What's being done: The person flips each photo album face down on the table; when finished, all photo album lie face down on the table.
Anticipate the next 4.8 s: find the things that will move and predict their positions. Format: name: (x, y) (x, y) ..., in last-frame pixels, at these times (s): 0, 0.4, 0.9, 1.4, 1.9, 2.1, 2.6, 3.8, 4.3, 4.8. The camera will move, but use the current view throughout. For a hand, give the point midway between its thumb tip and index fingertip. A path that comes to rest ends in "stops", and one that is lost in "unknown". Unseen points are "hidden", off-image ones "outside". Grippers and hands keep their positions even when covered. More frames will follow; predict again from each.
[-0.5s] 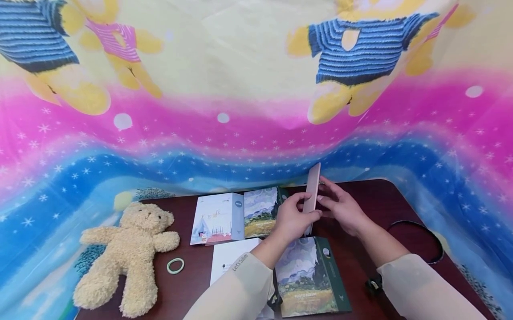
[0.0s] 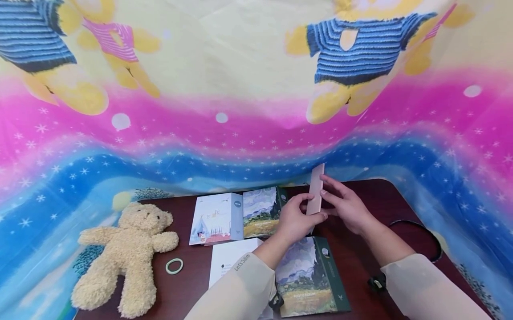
pink photo album with red characters: (315, 193) (317, 193) (319, 193) (321, 195) (321, 197) (321, 198) (321, 200) (318, 205) (316, 207) (315, 208)
left hand: (323, 205) (325, 206) (327, 206) (329, 209) (327, 214) (326, 215) (323, 219) (321, 226) stops
right hand: (323, 184) (325, 184) (328, 186) (335, 187) (339, 189) (341, 189) (344, 191) (345, 201) (345, 206) (344, 209)

